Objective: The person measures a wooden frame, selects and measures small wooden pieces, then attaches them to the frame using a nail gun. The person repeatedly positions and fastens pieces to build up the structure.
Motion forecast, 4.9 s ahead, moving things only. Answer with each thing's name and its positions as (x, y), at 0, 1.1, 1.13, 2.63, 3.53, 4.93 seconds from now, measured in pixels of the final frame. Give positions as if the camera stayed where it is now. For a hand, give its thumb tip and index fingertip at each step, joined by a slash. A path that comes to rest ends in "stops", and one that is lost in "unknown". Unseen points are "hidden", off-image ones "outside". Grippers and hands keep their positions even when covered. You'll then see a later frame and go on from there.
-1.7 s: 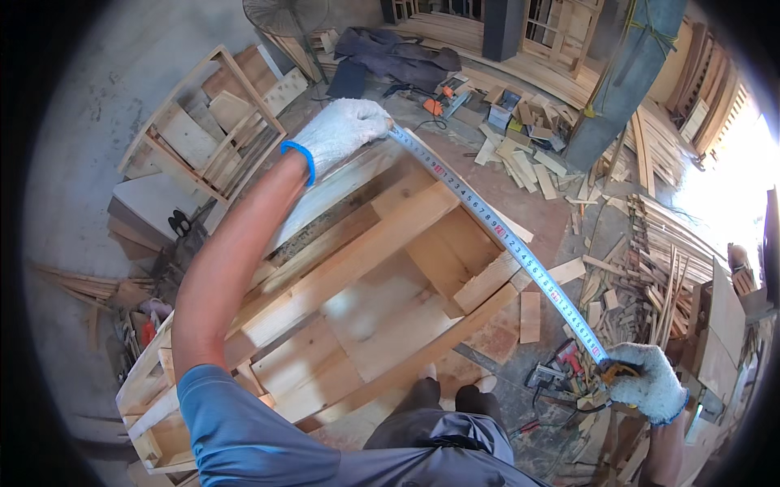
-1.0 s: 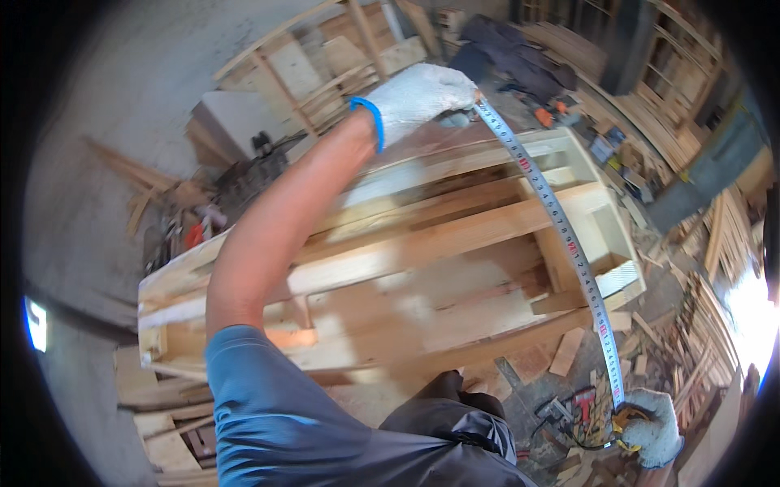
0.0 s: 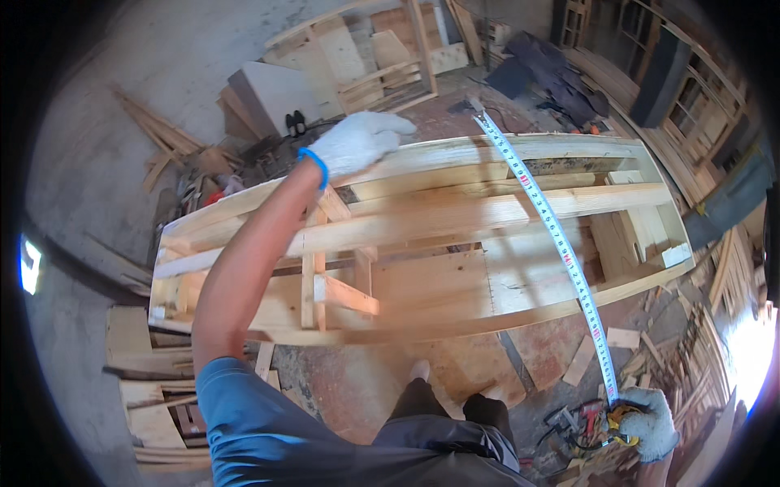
yellow tape measure: (622, 422) (487, 483) (486, 484) (459, 485) (424, 469) (376, 469)
left hand: (397, 138)/(406, 129) (345, 153)/(367, 150) (345, 154)/(367, 150) (365, 170)/(382, 153) (352, 167)/(372, 149) (352, 160)/(372, 142)
right hand: (623, 428)/(612, 410) (480, 482)/(495, 464) (479, 483)/(494, 465) outside/(466, 468) (410, 486)/(442, 448) outside/(378, 447)

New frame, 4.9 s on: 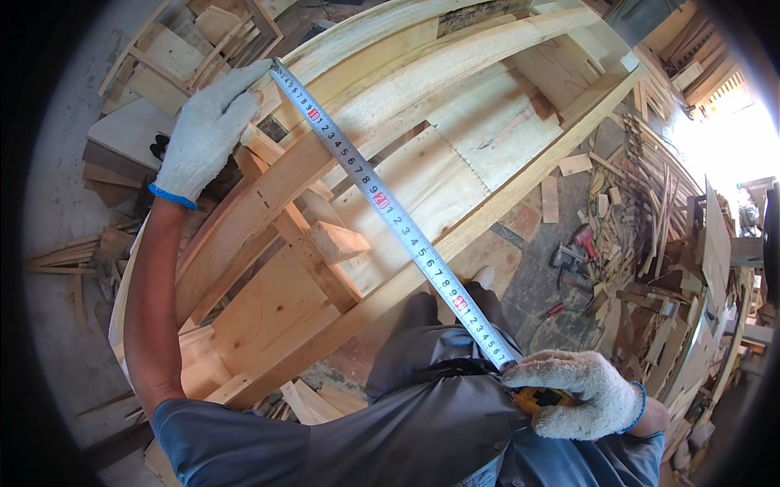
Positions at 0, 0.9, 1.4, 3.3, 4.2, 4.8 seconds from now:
yellow tape measure: (540, 397) (580, 295) (576, 302) (653, 356) hidden hidden
left hand: (250, 94)/(262, 67) (186, 115)/(192, 109) (500, 64)/(479, 28) (587, 236)/(576, 237) (579, 141)/(575, 150) (532, 67)/(529, 69)
right hand: (528, 430)/(508, 378) (554, 306)/(550, 281) (570, 289)/(562, 289) (599, 329)/(594, 333) (608, 145)/(607, 152) (567, 100)/(568, 104)

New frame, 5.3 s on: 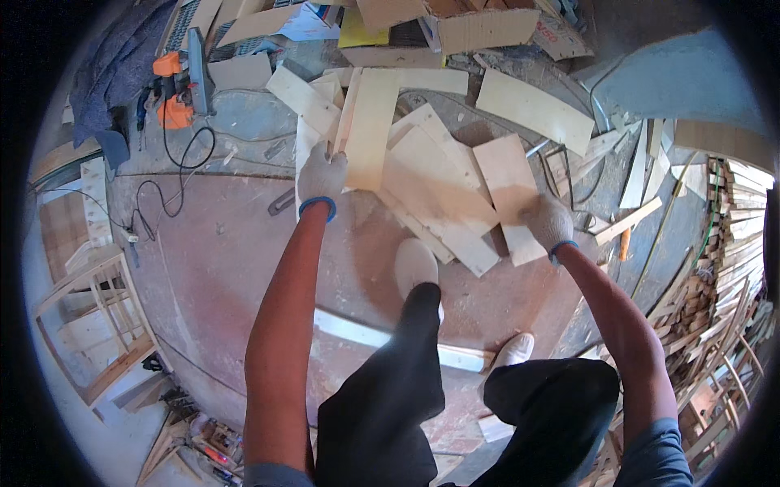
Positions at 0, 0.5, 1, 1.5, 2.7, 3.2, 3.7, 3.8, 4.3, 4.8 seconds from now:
tan rectangular board: (534, 110) (525, 107) (500, 145) (534, 160) (549, 187) (574, 189) (585, 194) (591, 203) (600, 210) (590, 207)
pale board with reddish edge: (368, 128) (353, 192) (346, 242) (376, 310) (376, 310) (376, 310) (376, 310) (376, 310) (372, 293) (363, 319)
long narrow plank: (408, 195) (408, 195) (408, 195) (365, 187) (368, 233) stops
pale knotty board: (512, 195) (438, 154) (438, 154) (438, 154) (362, 201) (473, 107) stops
wide plywood panels: (439, 177) (439, 177) (439, 177) (439, 177) (439, 177) (372, 220) (402, 151) stops
left hand: (336, 156)/(325, 150) (336, 232)/(339, 224) (338, 206)/(334, 198) (430, 199)/(421, 195) (390, 248)/(394, 223) (359, 269)/(359, 265) (311, 212)/(296, 194) (331, 241)/(308, 224) (346, 235)/(327, 228) (334, 258)/(322, 248)
right hand: (523, 210)/(533, 202) (548, 113)/(549, 100) (532, 157)/(539, 146) (558, 169)/(563, 164) (573, 195)/(571, 191) (590, 196)/(587, 194) (603, 206)/(598, 198) (607, 211)/(601, 207) (617, 213)/(611, 213) (613, 209)/(607, 206)

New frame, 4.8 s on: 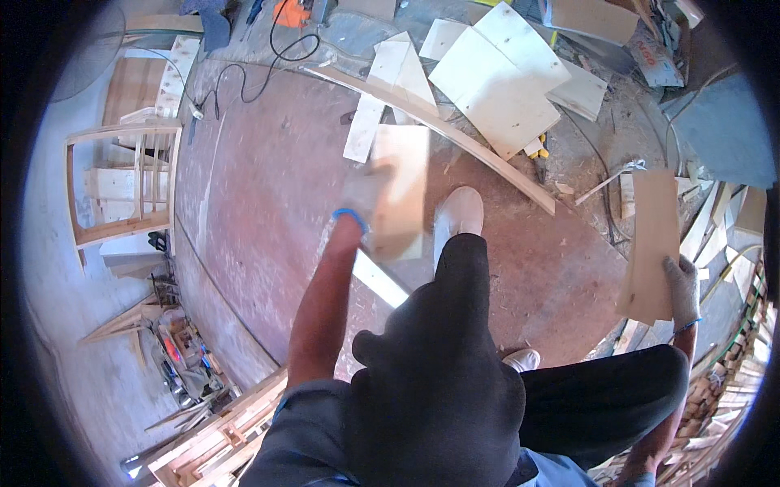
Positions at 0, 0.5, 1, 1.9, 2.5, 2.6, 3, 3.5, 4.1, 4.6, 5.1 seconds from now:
tan rectangular board: (650, 243) (624, 182) hidden hidden hidden hidden hidden hidden hidden hidden hidden
pale board with reddish edge: (399, 191) (662, 165) (720, 302) (574, 436) (547, 467) (535, 471) (527, 478) (535, 480) outside outside (520, 478)
whitish rectangular board: hidden hidden (624, 426) (544, 423) (529, 423) hidden hidden hidden hidden hidden hidden
greyish rectangular board: hidden hidden hidden (454, 451) (454, 451) (454, 451) (450, 440) (470, 440) (471, 431) (486, 436) (489, 460)
left hand: (386, 184)/(378, 172) (562, 89)/(559, 87) (692, 220)/(681, 223) (588, 393)/(582, 386) (563, 400)/(559, 391) (557, 405)/(552, 397) (545, 415)/(537, 409) (550, 415)/(545, 408) (537, 431)/(536, 423) (513, 441)/(523, 432) (501, 437)/(511, 428)
right hand: (668, 259)/(663, 256) (641, 194)/(636, 195) (683, 276)/(670, 267) (526, 414)/(520, 419) (529, 417)/(517, 398) (515, 418)/(506, 399) (446, 419)/(431, 413) (457, 431)/(455, 423) (456, 451)/(447, 447) (484, 446)/(480, 442) (454, 438)/(454, 429)

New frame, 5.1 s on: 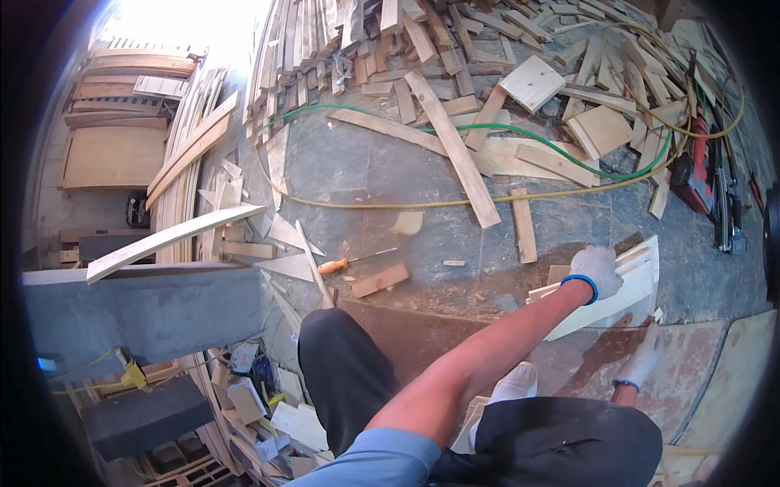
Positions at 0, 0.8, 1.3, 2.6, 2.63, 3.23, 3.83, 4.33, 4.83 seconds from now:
pale board with reddish edge: (603, 292) (580, 323) hidden hidden hidden hidden (755, 173) hidden hidden
greyish rectangular board: (640, 290) (663, 317) hidden hidden hidden hidden hidden hidden hidden
triangular wood piece: hidden (700, 78) (700, 78) (692, 79) (690, 78) (695, 87) (714, 93) hidden hidden
dark stained board: hidden hidden (717, 102) (717, 102) (717, 102) (722, 116) (728, 115) hidden hidden
left hand: (613, 279)/(602, 263) (594, 297)/(584, 255) unknown
right hand: (653, 321)/(651, 315) (663, 301)/(644, 295) unknown

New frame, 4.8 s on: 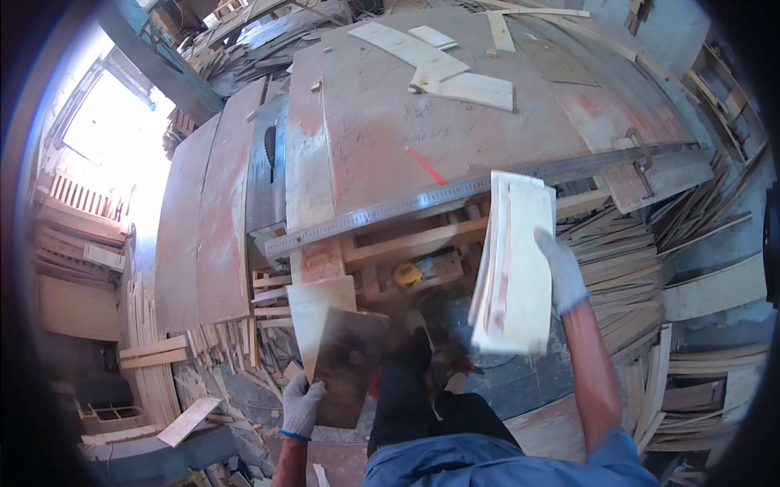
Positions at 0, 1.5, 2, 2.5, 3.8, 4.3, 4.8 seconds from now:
pale board with reddish edge: (517, 265) (531, 141) (536, 141) (543, 145) (381, 169) (374, 113) (395, 134)
triangular wood piece: (317, 310) (414, 156) (415, 155) (415, 145) hidden hidden hidden
dark stained board: (349, 363) (386, 181) (389, 183) (384, 179) hidden hidden hidden
left hand: (321, 384)/(323, 384) (353, 183)/(350, 188) (358, 183)/(355, 187) (364, 178)/(362, 181) (309, 190)/(291, 166) (369, 140)/(359, 131) (374, 158)/(368, 144)
right hand: (539, 234)/(529, 234) (544, 126)/(557, 131) (552, 119)/(566, 130) (562, 118)/(568, 132) (417, 160)/(426, 151) (398, 123)/(396, 115) (398, 146)/(400, 125)

